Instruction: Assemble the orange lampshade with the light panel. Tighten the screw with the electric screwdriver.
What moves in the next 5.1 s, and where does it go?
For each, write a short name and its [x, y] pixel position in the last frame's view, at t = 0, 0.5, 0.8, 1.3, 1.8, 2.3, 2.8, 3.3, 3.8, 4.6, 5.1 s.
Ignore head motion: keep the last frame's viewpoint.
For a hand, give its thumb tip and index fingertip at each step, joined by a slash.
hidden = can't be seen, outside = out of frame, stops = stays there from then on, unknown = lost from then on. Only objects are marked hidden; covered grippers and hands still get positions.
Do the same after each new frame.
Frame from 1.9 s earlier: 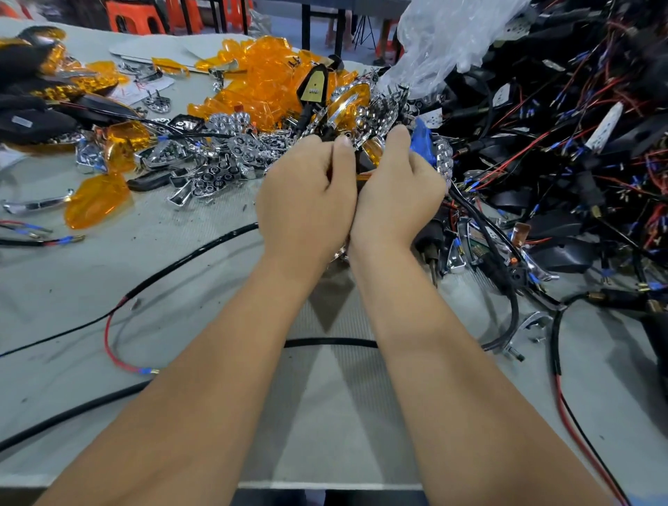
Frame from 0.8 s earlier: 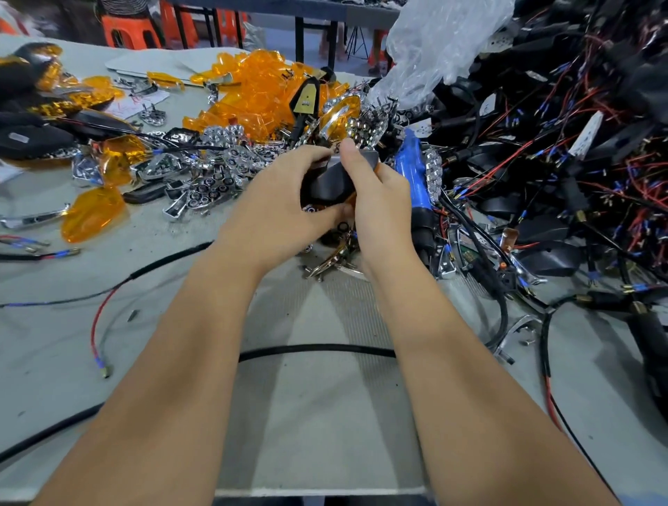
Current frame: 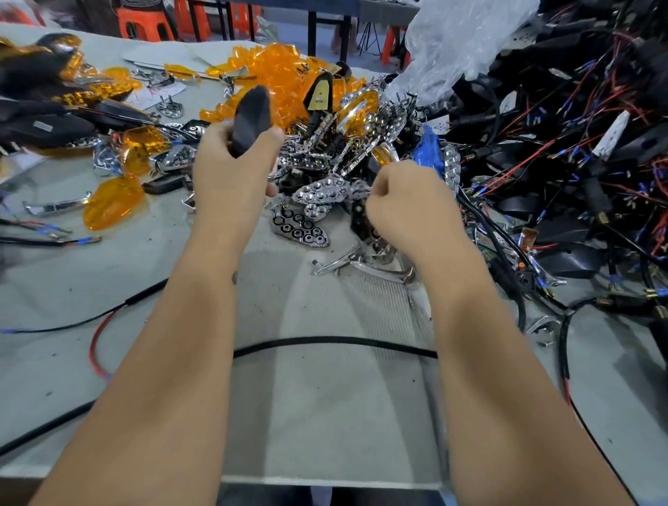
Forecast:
black turn signal lamp with orange lens: [250, 123] [281, 159] [268, 140] [304, 169] [287, 136] [305, 151] [310, 163] [320, 167] [321, 170] [302, 153] [327, 170]
left hand: [274, 127]/[259, 135] [299, 166]/[276, 171] [294, 148]/[259, 142] [318, 170]/[308, 185] [306, 146]/[283, 147] [322, 157]/[301, 159] [327, 177]/[312, 172] [335, 182]/[320, 171] [337, 185]/[321, 174] [330, 166]/[308, 154] [339, 177]/[341, 165]
right hand: [382, 202]/[375, 206] [397, 211]/[366, 199] [388, 217]/[365, 209] [401, 178]/[384, 174] [442, 213]/[395, 213] [404, 226]/[414, 227] [414, 217]/[403, 222] [419, 210]/[389, 209] [403, 221]/[388, 231] [340, 193]/[329, 195] [361, 167]/[357, 159]

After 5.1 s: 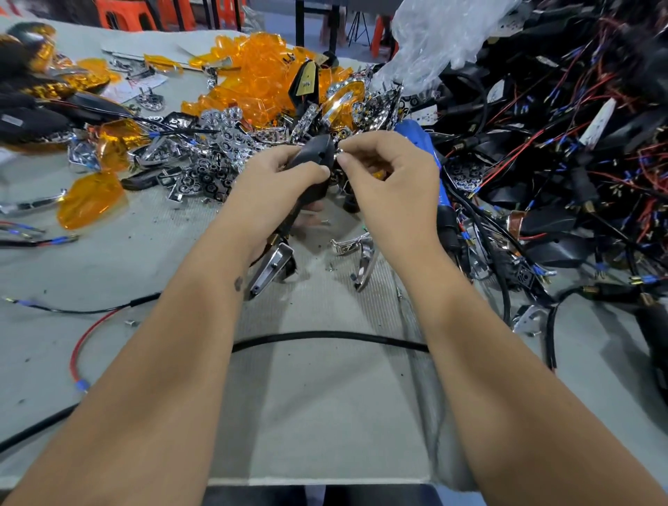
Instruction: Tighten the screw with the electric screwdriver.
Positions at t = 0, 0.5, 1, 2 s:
black turn signal lamp with orange lens: [311, 162] [319, 186] [319, 192] [301, 181]
blue electric screwdriver: [438, 188] [438, 188] [438, 188] [428, 168]
small screw: [338, 152] [338, 165] [338, 167] hidden
left hand: [324, 169]/[326, 157] [337, 174]/[345, 171] [337, 175]/[344, 178] [311, 142]/[316, 171]
right hand: [346, 158]/[341, 150] [348, 169]/[338, 162] [349, 170]/[336, 160] [412, 181]/[444, 163]

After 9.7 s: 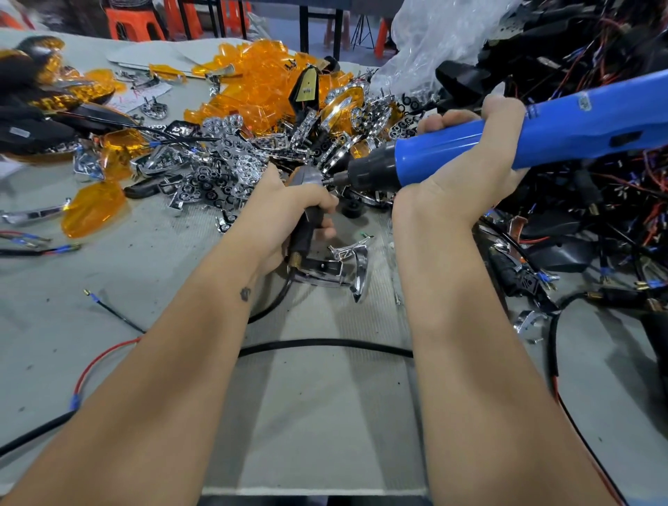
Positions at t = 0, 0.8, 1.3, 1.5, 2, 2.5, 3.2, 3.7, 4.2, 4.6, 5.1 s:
black turn signal lamp with orange lens: [306, 193] [257, 142] [282, 148] [289, 150] [290, 161] [302, 167] [296, 135] [298, 147] [170, 97] outside hidden
blue electric screwdriver: hidden hidden [427, 141] [410, 141] [306, 217] stops
left hand: [334, 199]/[287, 168] [296, 154]/[257, 118] [301, 152]/[304, 142] [308, 157]/[315, 153] [322, 176]/[305, 141] [303, 143]/[304, 124] [302, 160]/[284, 104] [315, 160]/[307, 138] [125, 84]/[131, 135] outside [246, 308]/[245, 313]

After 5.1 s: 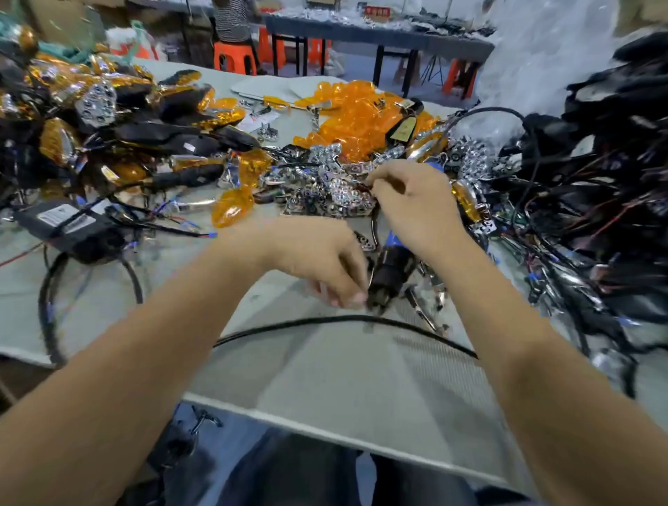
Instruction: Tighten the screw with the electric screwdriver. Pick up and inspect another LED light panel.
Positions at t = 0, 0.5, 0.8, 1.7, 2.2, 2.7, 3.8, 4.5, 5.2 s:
blue electric screwdriver: [399, 245] [399, 245] [424, 215] [442, 185] [428, 194] [428, 194] [428, 194] [428, 194] [444, 181]
black wired housing with white LED panel: hidden hidden hidden hidden [572, 194] [517, 181] [437, 239] [345, 150] [319, 138]
left hand: [352, 299]/[350, 303] [361, 182]/[360, 208] [356, 158]/[367, 176] [434, 203]/[455, 206] [395, 197]/[419, 185] [396, 205]/[414, 189] [423, 243]/[413, 217] [344, 159]/[369, 176] [319, 160]/[324, 171]
right hand: [379, 178]/[360, 182] [380, 206]/[378, 201] [376, 276]/[379, 263] [578, 198]/[573, 189] [536, 201]/[532, 211] [477, 150]/[473, 152] [386, 310]/[410, 305] [479, 183]/[481, 201] [389, 203]/[395, 216]

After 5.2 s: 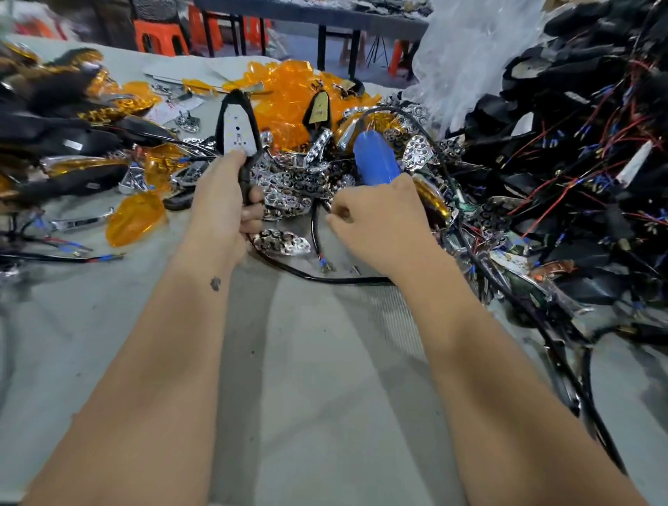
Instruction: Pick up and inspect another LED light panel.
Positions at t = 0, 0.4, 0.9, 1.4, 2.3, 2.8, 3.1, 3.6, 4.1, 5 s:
blue electric screwdriver: [382, 177] [397, 218] stops
black wired housing with white LED panel: [238, 129] [268, 133] [322, 148] [330, 163] [353, 173] [374, 178] [378, 185] [340, 181] [339, 193] [340, 203]
chrome multi-hole reflector plate: [282, 243] [289, 236] [369, 165] [388, 158] hidden hidden hidden [390, 172] [392, 158] [360, 189]
left hand: [242, 155]/[249, 169] [265, 157]/[264, 165] [321, 169]/[324, 179] [325, 177]/[329, 186] [337, 174]/[346, 191] [276, 146]/[335, 213] [353, 202]/[344, 229] [346, 184]/[343, 194] [332, 179]/[343, 196] [319, 161]/[365, 187]
right hand: [329, 202]/[338, 216] [291, 249]/[291, 229] [356, 171]/[354, 177] [371, 172]/[367, 144] [369, 150]/[361, 180] [393, 158]/[387, 166] [394, 159]/[392, 165] [387, 156]/[377, 140] [385, 160]/[406, 123] [371, 159]/[372, 146]

